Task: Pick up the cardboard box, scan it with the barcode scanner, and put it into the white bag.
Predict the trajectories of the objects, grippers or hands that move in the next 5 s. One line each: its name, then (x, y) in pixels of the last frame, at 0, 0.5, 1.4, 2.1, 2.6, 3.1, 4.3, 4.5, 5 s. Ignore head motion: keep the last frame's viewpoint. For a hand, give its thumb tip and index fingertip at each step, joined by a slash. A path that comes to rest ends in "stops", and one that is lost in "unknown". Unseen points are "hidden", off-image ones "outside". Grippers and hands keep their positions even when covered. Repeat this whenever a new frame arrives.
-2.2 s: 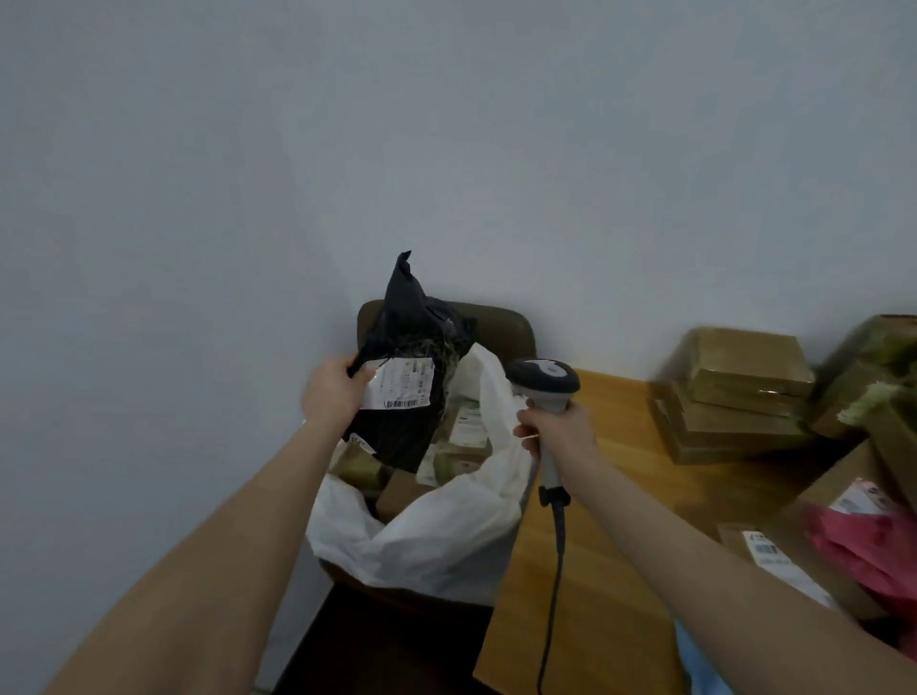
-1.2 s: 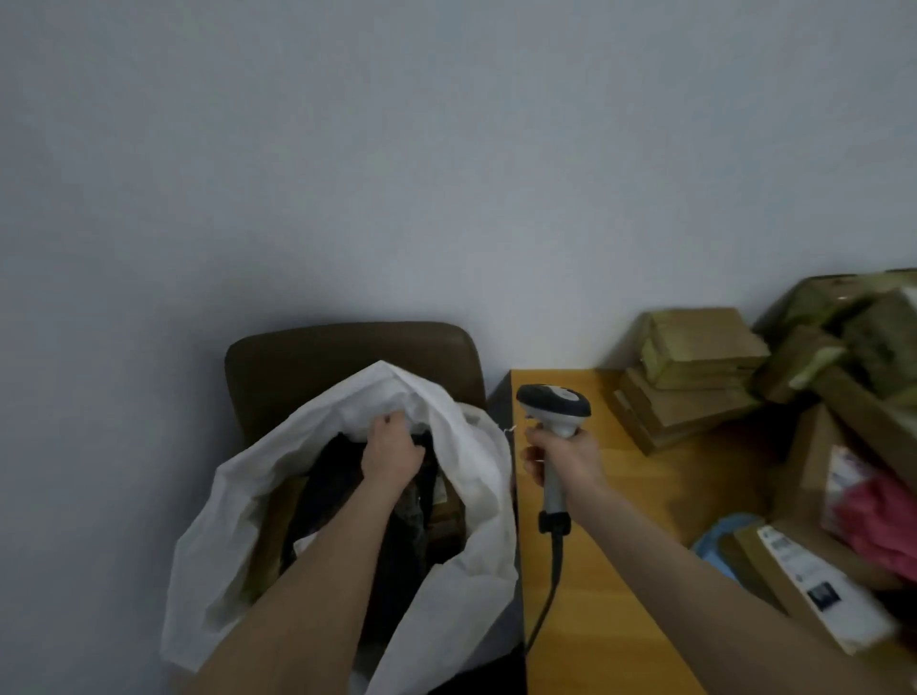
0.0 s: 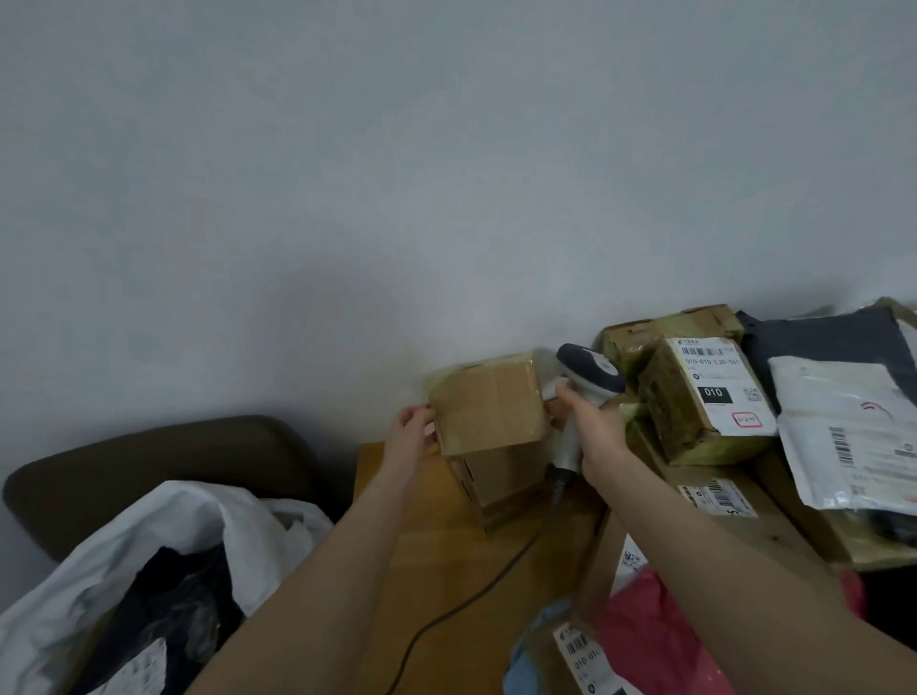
corded barcode scanner: (579, 401) (512, 471) (446, 501) (364, 625) (341, 644) (317, 639) (242, 548) (259, 544) (451, 493)
small yellow-taped cardboard box: (487, 406) (422, 432) (366, 459) (352, 491) (340, 496) (327, 500) (119, 630) stops
left hand: (438, 408)/(438, 407) (334, 466)/(346, 433) (294, 466)/(307, 448) (311, 514)/(293, 480) (299, 520)/(276, 489) (286, 524)/(261, 498) (162, 635)/(138, 599) (159, 605)/(150, 580) (374, 468)/(367, 438)
right hand: (557, 382)/(575, 394) (482, 427)/(501, 454) (404, 507)/(420, 499) (314, 613)/(320, 623) (292, 638)/(291, 646) (271, 642)/(267, 652) (215, 557)/(224, 556) (232, 552)/(240, 552) (427, 494)/(420, 511)

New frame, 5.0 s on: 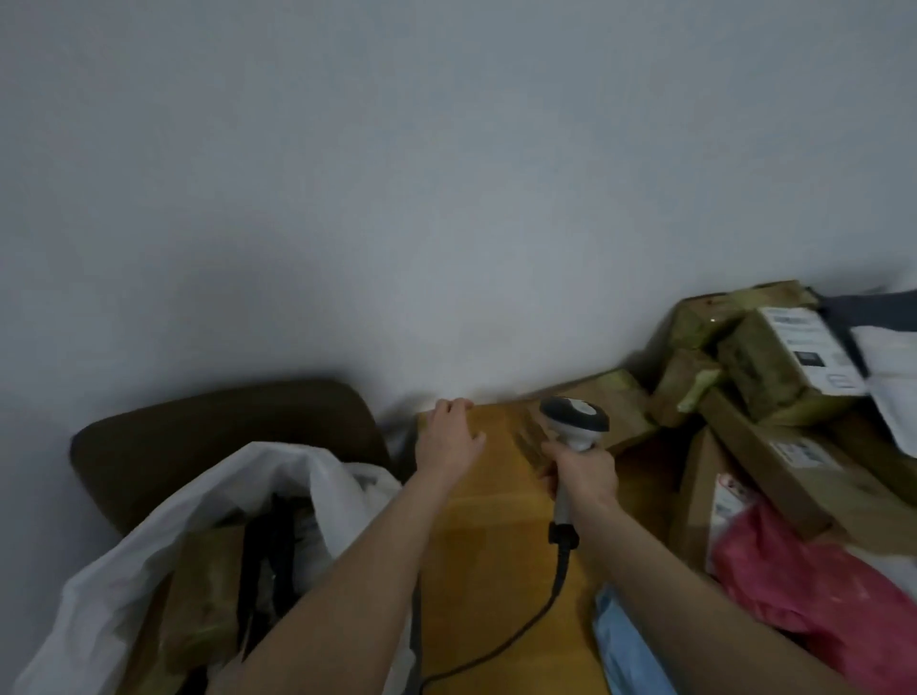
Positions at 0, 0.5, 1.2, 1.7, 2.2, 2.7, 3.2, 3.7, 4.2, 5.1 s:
corded barcode scanner: (572, 447) (622, 442) (628, 446) (617, 483) (620, 493) (545, 603) (530, 623) (519, 635) (476, 620) (258, 584)
flat cardboard box with 010 label: (602, 408) (587, 422) (567, 413) (561, 447) (535, 435) (477, 413) (451, 411) (438, 415) (409, 421) (91, 642)
left hand: (481, 425)/(469, 399) (565, 415)/(532, 400) (547, 449)/(539, 399) (530, 461)/(516, 460) (513, 487)/(503, 480) (454, 493)/(435, 474) (430, 495)/(411, 475) (416, 502)/(398, 482) (381, 516)/(373, 497) outside
right hand: (544, 448)/(543, 463) (597, 436)/(607, 440) (605, 432)/(617, 439) (589, 466)/(601, 475) (588, 481)/(601, 486) (507, 596)/(514, 622) (491, 626)/(495, 656) (479, 641)/(487, 672) (435, 629)/(439, 648) (230, 605)/(232, 606)

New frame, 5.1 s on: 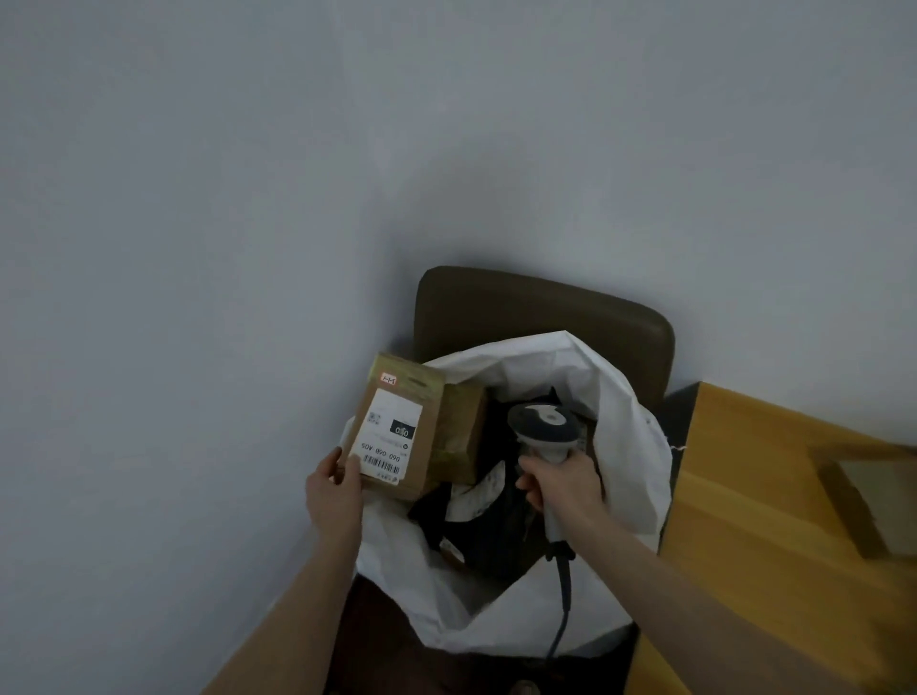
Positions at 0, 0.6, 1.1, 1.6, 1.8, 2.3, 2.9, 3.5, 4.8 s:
corded barcode scanner: (550, 459) (538, 447) (517, 455) (497, 448) (519, 447) (659, 557) outside hidden hidden
flat cardboard box with 010 label: (394, 427) (426, 425) (427, 449) (423, 458) (425, 455) (415, 450) stops
left hand: (352, 457)/(338, 448) (370, 455)/(376, 453) (386, 469)/(380, 463) (407, 472)/(403, 441) (424, 464)/(419, 435) (544, 475)/(541, 450) outside outside outside
right hand: (524, 461)/(525, 463) (515, 453)/(516, 454) (494, 462)/(498, 460) (475, 452)/(478, 455) (497, 445)/(497, 450) (621, 532)/(617, 546) outside unknown

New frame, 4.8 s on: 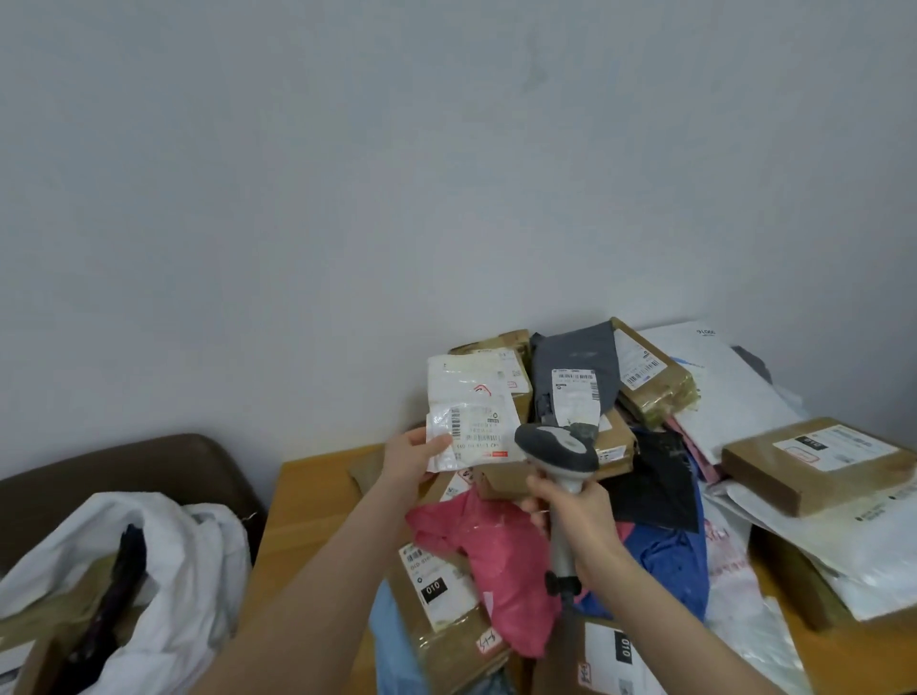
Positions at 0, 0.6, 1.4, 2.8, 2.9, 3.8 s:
corded barcode scanner: (560, 490) (546, 530) (428, 560) (211, 512) (227, 496) (599, 448)
small white mailer: (473, 410) (465, 416) (354, 470) (136, 590) (129, 564) (129, 564)
left hand: (451, 442)/(447, 433) (445, 452)/(441, 444) (336, 516)/(334, 508) (130, 522)/(114, 501) (159, 497)/(151, 469) (508, 426)/(500, 397)
right hand: (527, 484)/(529, 489) (514, 532)/(515, 545) (393, 568)/(395, 580) (193, 517)/(190, 520) (209, 499)/(205, 504) (569, 440)/(574, 451)

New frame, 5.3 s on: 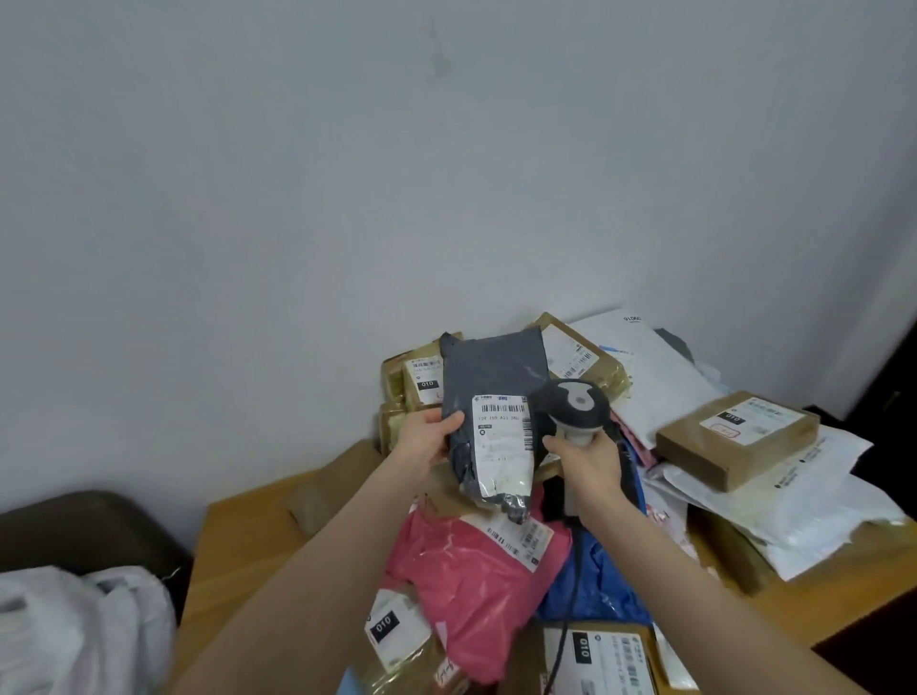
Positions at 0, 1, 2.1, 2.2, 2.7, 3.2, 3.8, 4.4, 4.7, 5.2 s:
corded barcode scanner: (576, 437) (562, 528) (359, 593) (287, 612) outside outside (15, 668) (329, 663) (505, 612) (585, 434)
dark gray mailer: (494, 413) (474, 424) (295, 510) (234, 546) outside outside outside outside stops
left hand: (462, 416)/(464, 416) (442, 446)/(442, 439) (244, 558)/(249, 548) (174, 604)/(181, 595) outside outside outside (257, 612)/(267, 568) (396, 568)/(403, 526) (493, 440)/(487, 443)
right hand: (545, 438)/(558, 432) (523, 529)/(529, 544) (324, 608)/(325, 614) (246, 635)/(246, 640) outside outside outside (294, 654)/(295, 675) (462, 603)/(474, 611) (556, 440)/(569, 435)

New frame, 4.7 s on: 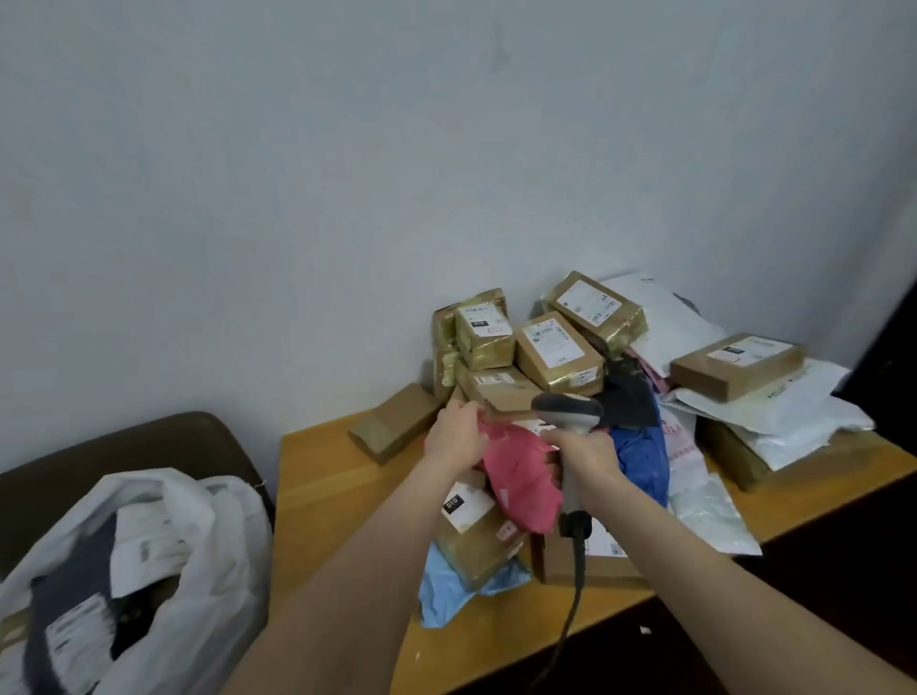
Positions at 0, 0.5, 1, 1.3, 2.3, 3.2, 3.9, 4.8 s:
corded barcode scanner: (570, 444) (620, 349) (623, 343) (621, 342) (647, 340) (661, 350) (622, 344) (175, 531)
thick taped cardboard box with white label: (559, 354) (560, 364) (563, 371) (554, 373) (568, 343) (551, 354) (509, 346) (152, 544)
left hand: (482, 429)/(482, 407) (543, 358)/(536, 364) (562, 347)/(555, 342) (564, 358)/(559, 366) (570, 320)/(553, 330) (574, 358)/(533, 341) (534, 346)/(500, 352) (90, 577)/(66, 595)
right hand: (538, 440)/(547, 446) (596, 353)/(606, 351) (602, 346)/(609, 347) (600, 346)/(606, 345) (624, 342)/(632, 336) (632, 343)/(633, 355) (596, 340)/(595, 344) (139, 545)/(144, 551)

